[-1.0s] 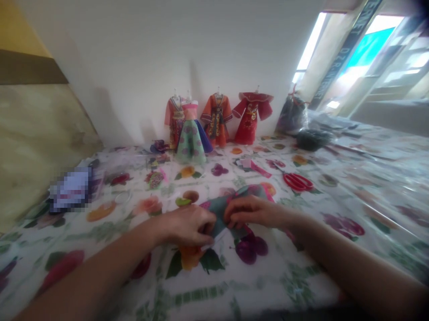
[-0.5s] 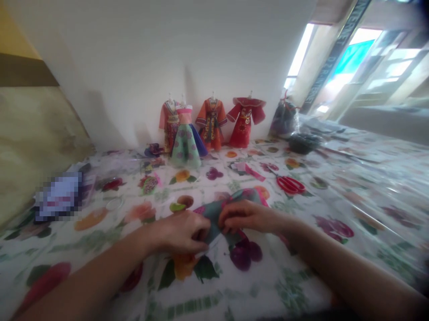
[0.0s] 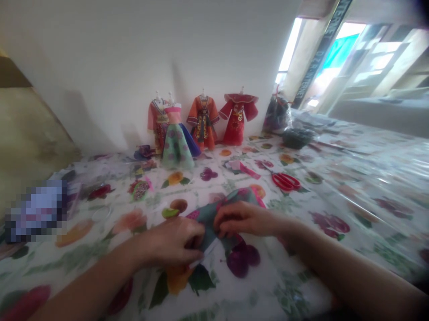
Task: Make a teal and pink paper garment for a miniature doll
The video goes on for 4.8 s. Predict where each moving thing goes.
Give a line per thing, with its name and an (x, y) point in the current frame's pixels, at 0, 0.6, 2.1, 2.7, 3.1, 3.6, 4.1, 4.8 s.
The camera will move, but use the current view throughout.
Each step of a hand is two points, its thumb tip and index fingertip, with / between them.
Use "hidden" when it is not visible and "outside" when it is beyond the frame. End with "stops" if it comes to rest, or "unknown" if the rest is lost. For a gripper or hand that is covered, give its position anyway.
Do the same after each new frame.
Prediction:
left hand: (200, 256)/(192, 249) (203, 255)/(192, 250) (195, 265)/(187, 255) (209, 246)/(194, 246) (206, 257)/(192, 252) (199, 274)/(191, 252) (195, 277)/(193, 253) (205, 257)/(192, 253)

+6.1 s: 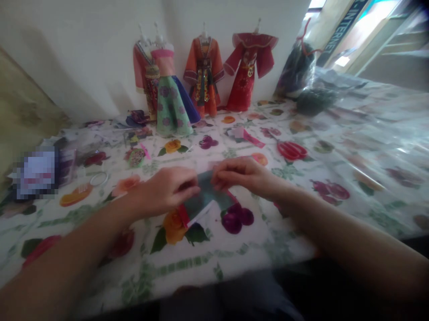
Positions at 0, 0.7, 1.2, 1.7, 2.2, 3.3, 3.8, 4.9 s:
teal and pink paper garment: (213, 189) (210, 183) (208, 184) (210, 179) stops
left hand: (200, 188)/(191, 194) (190, 171)/(189, 176) (188, 172)/(189, 174) (187, 171)/(188, 174) (189, 171)/(189, 175) (189, 224)/(183, 217) (192, 229)/(182, 216) (192, 229)/(181, 218)
right hand: (218, 176)/(215, 182) (229, 156)/(225, 165) (223, 168)/(219, 176) (214, 219)/(200, 222) unknown

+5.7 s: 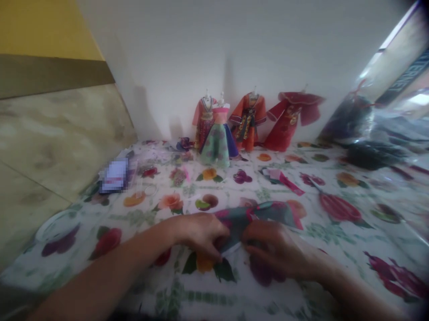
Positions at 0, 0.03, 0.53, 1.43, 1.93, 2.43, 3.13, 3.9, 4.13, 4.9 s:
left hand: (220, 265)/(214, 249) (220, 265)/(214, 249) (225, 268)/(214, 248) (233, 265)/(216, 246) (229, 258)/(215, 242) (227, 247)/(217, 237) (226, 222)/(216, 223) (225, 222)/(214, 222) (226, 222)/(215, 222) (215, 205)/(210, 209)

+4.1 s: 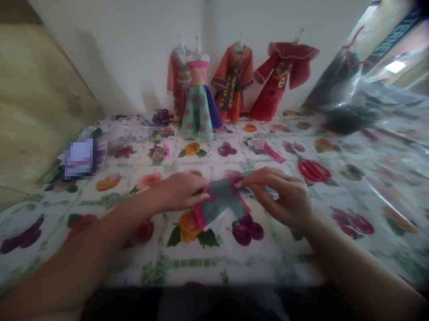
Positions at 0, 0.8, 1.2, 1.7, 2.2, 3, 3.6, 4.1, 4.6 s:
left hand: (207, 195)/(196, 196) (195, 180)/(190, 184) (196, 189)/(192, 191) (189, 200)/(191, 196) (194, 192)/(191, 195) (190, 191)/(196, 197) (206, 199)/(208, 202) (207, 208)/(207, 204) (204, 208)/(204, 202)

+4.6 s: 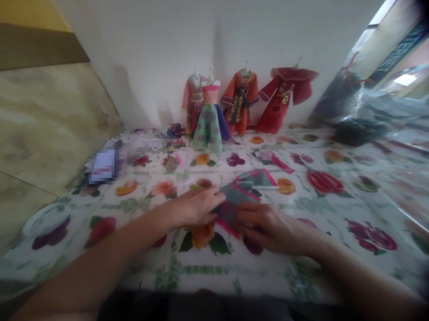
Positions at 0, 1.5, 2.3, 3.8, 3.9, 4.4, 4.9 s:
teal and pink paper garment: (240, 193) (240, 196) (240, 193) (248, 189) (245, 190) (249, 193) (250, 196)
left hand: (217, 216)/(217, 210) (238, 235)/(233, 235) (224, 220)/(225, 226) (218, 191)/(229, 194) (214, 187)/(222, 189) (230, 206)/(236, 208) (235, 204)/(234, 210)
right hand: (244, 228)/(247, 238) (254, 204)/(252, 208) (255, 202)/(253, 207) (250, 188)/(250, 190) (253, 187)/(252, 189) (251, 193)/(249, 194) (244, 205)/(245, 207)

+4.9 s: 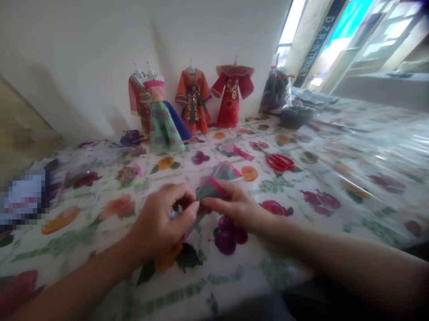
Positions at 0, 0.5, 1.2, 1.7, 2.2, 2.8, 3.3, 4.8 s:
right hand: (201, 202)/(204, 204) (202, 202)/(204, 204) (201, 206)/(202, 208) (204, 209)/(202, 209) stops

